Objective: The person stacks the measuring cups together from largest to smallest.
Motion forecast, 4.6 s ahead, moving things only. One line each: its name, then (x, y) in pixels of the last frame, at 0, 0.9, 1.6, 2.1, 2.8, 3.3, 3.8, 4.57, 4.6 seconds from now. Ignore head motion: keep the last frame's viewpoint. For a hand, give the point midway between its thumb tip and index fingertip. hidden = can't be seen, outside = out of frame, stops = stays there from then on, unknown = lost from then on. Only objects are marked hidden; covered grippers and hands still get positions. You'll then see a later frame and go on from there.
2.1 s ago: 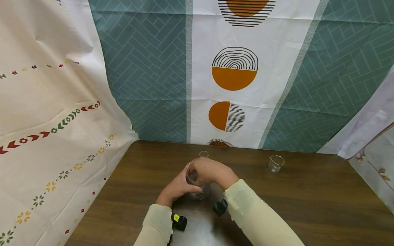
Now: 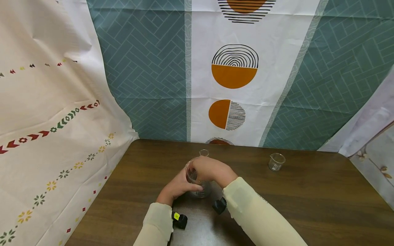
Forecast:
right hand: (192, 181) (191, 181) (191, 183) (192, 183) (192, 183) (193, 182) (195, 178) (199, 176) (199, 176)

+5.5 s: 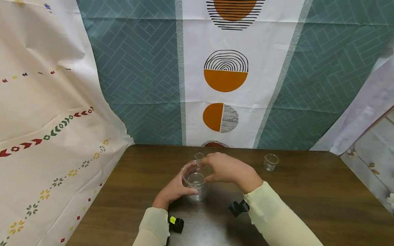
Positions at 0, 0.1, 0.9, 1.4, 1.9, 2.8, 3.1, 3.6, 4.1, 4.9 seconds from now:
right hand: (200, 176) (202, 175) (212, 171) (219, 166) (226, 164) (238, 158) (240, 157) (244, 157) (247, 158) (254, 158)

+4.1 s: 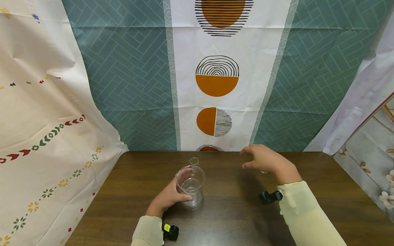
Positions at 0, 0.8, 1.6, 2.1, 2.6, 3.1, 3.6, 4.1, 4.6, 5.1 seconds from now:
small clear glass beaker: (264, 171) (264, 171) (264, 171) (264, 171) (264, 171) (264, 171) (264, 171) (264, 171) (264, 171) (257, 163)
right hand: (241, 161) (248, 161) (254, 160) (257, 161) stops

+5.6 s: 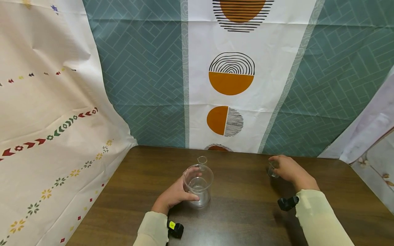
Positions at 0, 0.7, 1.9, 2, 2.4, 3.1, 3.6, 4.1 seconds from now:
small clear glass beaker: (274, 169) (273, 169) (272, 166) (271, 166) (270, 166) (266, 165) (262, 165) (259, 166)
right hand: (270, 166) (271, 166) (269, 163) (269, 162) (266, 161) (262, 161) (258, 161) (254, 162)

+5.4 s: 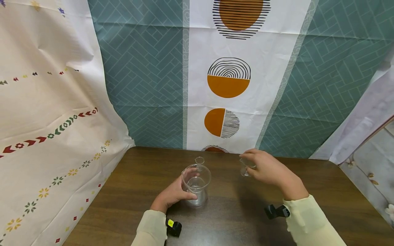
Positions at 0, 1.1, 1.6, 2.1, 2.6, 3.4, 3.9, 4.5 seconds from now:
small clear glass beaker: (247, 167) (237, 167) (233, 167) (229, 167) (222, 167) (213, 168) (208, 169) (202, 171)
right hand: (242, 163) (232, 163) (228, 163) (224, 163) (218, 163) (208, 164) (203, 165) (197, 167)

